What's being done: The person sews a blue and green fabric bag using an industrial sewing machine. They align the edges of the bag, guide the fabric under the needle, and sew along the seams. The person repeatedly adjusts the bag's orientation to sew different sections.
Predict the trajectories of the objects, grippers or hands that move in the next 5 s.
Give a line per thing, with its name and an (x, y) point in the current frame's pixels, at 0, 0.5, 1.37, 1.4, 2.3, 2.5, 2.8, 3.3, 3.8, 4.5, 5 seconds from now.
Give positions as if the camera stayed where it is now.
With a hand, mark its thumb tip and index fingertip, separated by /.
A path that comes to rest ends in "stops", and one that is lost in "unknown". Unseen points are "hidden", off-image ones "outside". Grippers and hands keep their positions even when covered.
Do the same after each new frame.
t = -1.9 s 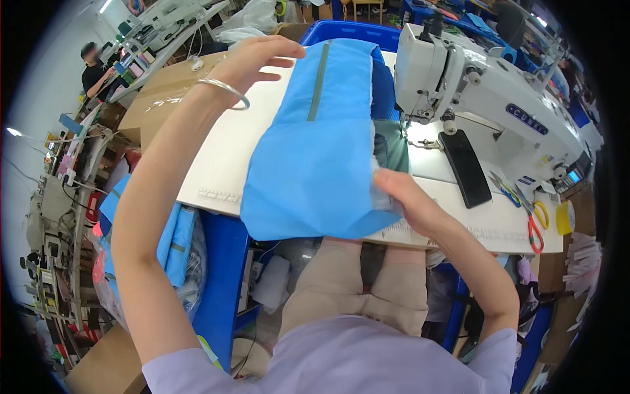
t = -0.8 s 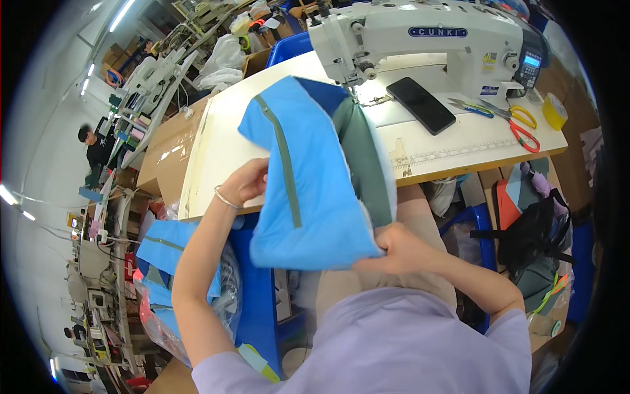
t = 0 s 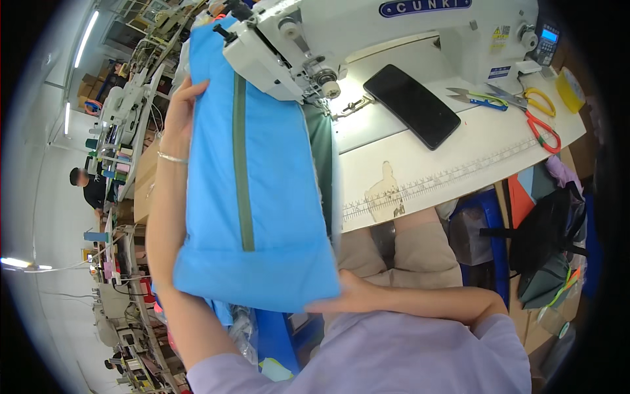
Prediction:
blue and green fabric bag: (264, 172) (273, 221) (274, 190) (276, 188) (281, 208) (281, 209) (283, 209) (284, 194) (278, 186) (280, 178) (282, 187)
left hand: (203, 79)/(209, 66) (312, 153)/(335, 149) (290, 133)/(273, 118) (294, 126)/(275, 114) (326, 169)/(341, 164) (326, 173)/(335, 174) (316, 179)/(325, 181) (336, 220)/(346, 219) (308, 197)/(334, 177) (320, 183)/(345, 172) (300, 137)/(320, 124)
right hand: (308, 309)/(304, 300) (325, 346)/(322, 337) (339, 243)/(346, 220) (339, 242)/(345, 220) (302, 303)/(305, 297) (304, 307)/(308, 304) (308, 308)/(315, 306) (313, 296)/(314, 298) (325, 301)/(320, 293) (347, 302)/(334, 289) (339, 268)/(342, 253)

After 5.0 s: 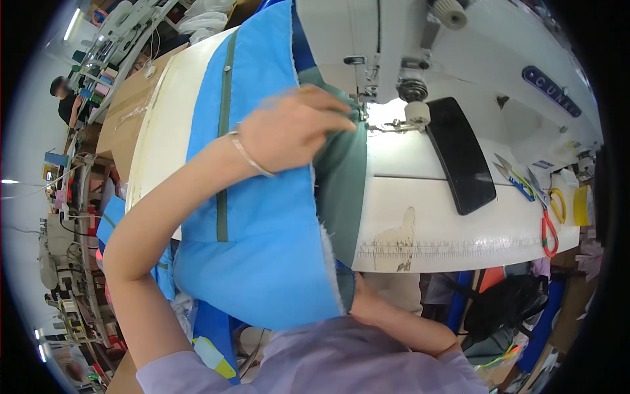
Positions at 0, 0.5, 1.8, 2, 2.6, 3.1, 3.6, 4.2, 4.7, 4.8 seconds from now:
blue and green fabric bag: (271, 182) (265, 176) (246, 214) (256, 220) (257, 182) (272, 198) (266, 193) (265, 200) (272, 195) (273, 193)
left hand: (314, 131)/(345, 124) (241, 103)/(248, 80) (173, 156)/(179, 148) (170, 167)/(178, 138) (300, 208)/(332, 200) (335, 147)/(342, 153) (328, 251)/(358, 254) (348, 198)/(355, 196) (323, 248)/(354, 229) (326, 243)/(354, 226)
right hand: (310, 293)/(312, 269) (293, 290)/(283, 285) (257, 352)/(260, 349) (256, 352)/(264, 348) (319, 268)/(319, 235) (288, 322)/(303, 330) (295, 319)/(295, 325) (299, 316)/(293, 311) (309, 323)/(303, 312) (312, 320)/(305, 309)

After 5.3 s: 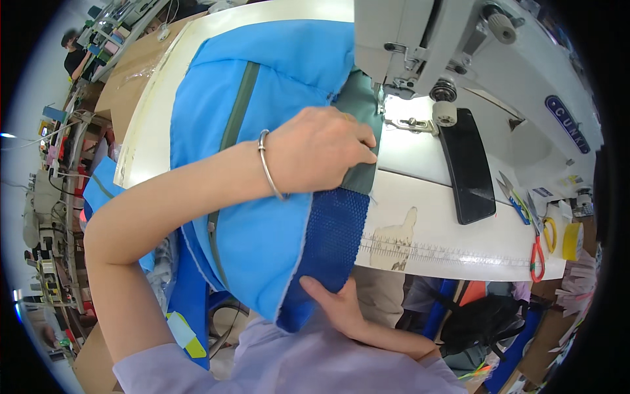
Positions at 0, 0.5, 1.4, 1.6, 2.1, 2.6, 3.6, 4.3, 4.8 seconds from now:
blue and green fabric bag: (274, 153) (276, 159) (286, 141) (282, 143) (272, 149) (279, 144) (270, 152) (275, 137) (275, 151)
left hand: (343, 158)/(366, 158) (339, 215)/(371, 184) (288, 162)/(308, 131) (295, 181)/(330, 144) (314, 196)/(360, 171) (329, 150)/(374, 136) (276, 222)/(316, 193) (310, 195)/(330, 166) (311, 257)/(321, 243)
right hand: (301, 279)/(297, 272) (287, 300)/(300, 282) (210, 297)/(245, 290) (236, 309)/(268, 306) (295, 315)/(300, 315) (309, 289)/(316, 296) (316, 276)/(326, 276) (320, 277)/(317, 261) (316, 296)/(315, 283)

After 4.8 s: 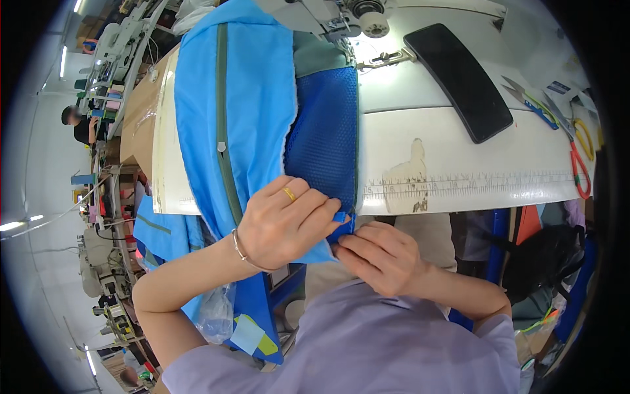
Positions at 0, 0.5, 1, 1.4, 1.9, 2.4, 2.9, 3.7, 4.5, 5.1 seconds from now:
blue and green fabric bag: (266, 133) (263, 128) (268, 128) (266, 122) (268, 118) (269, 108) (267, 108) (270, 89) (268, 69) (265, 73)
left hand: (332, 221)/(333, 204) (329, 124)/(357, 119) (332, 211)/(343, 206) (317, 191)/(358, 137) (350, 190)/(364, 135) (337, 178)/(358, 132) (308, 175)/(330, 155) (330, 160)/(355, 136) (329, 116)/(339, 103) (334, 99)/(339, 81)
right hand: (348, 260)/(342, 247) (339, 268)/(328, 254) (343, 270)/(338, 255) (350, 262)/(345, 248) (365, 268)/(355, 255) (365, 237)/(354, 222) (375, 241)/(366, 223) (385, 206)/(371, 192) (370, 163)/(355, 143) (371, 162)/(356, 137)

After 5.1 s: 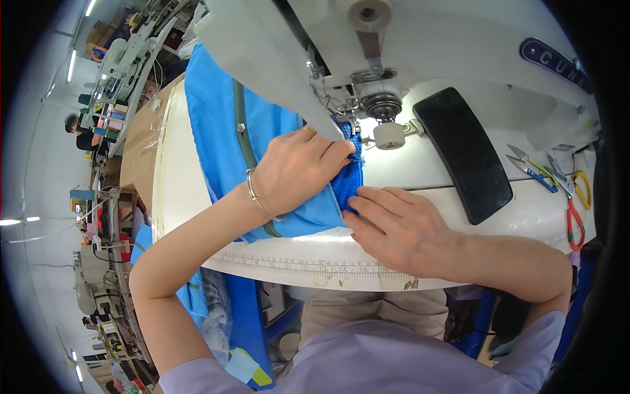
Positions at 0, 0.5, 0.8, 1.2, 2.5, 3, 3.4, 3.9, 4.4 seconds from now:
blue and green fabric bag: (266, 138) (271, 141) (267, 139) (267, 136) (269, 138) (269, 121) (270, 117) (266, 112) (271, 104)
left hand: (335, 165)/(342, 148) (321, 178)/(325, 156) (323, 173)/(329, 154) (326, 154)/(331, 144) (332, 191)/(347, 164) (345, 161)/(351, 146) (338, 154)/(349, 144) (338, 139)/(345, 139) (343, 133)/(345, 134)
right hand: (368, 235)/(355, 212) (365, 236)/(353, 213) (363, 233)/(351, 215) (365, 233)/(353, 212) (372, 232)/(360, 213) (376, 205)/(368, 185) (376, 203)/(364, 178) (378, 201)/(367, 163) (436, 113)/(433, 97)

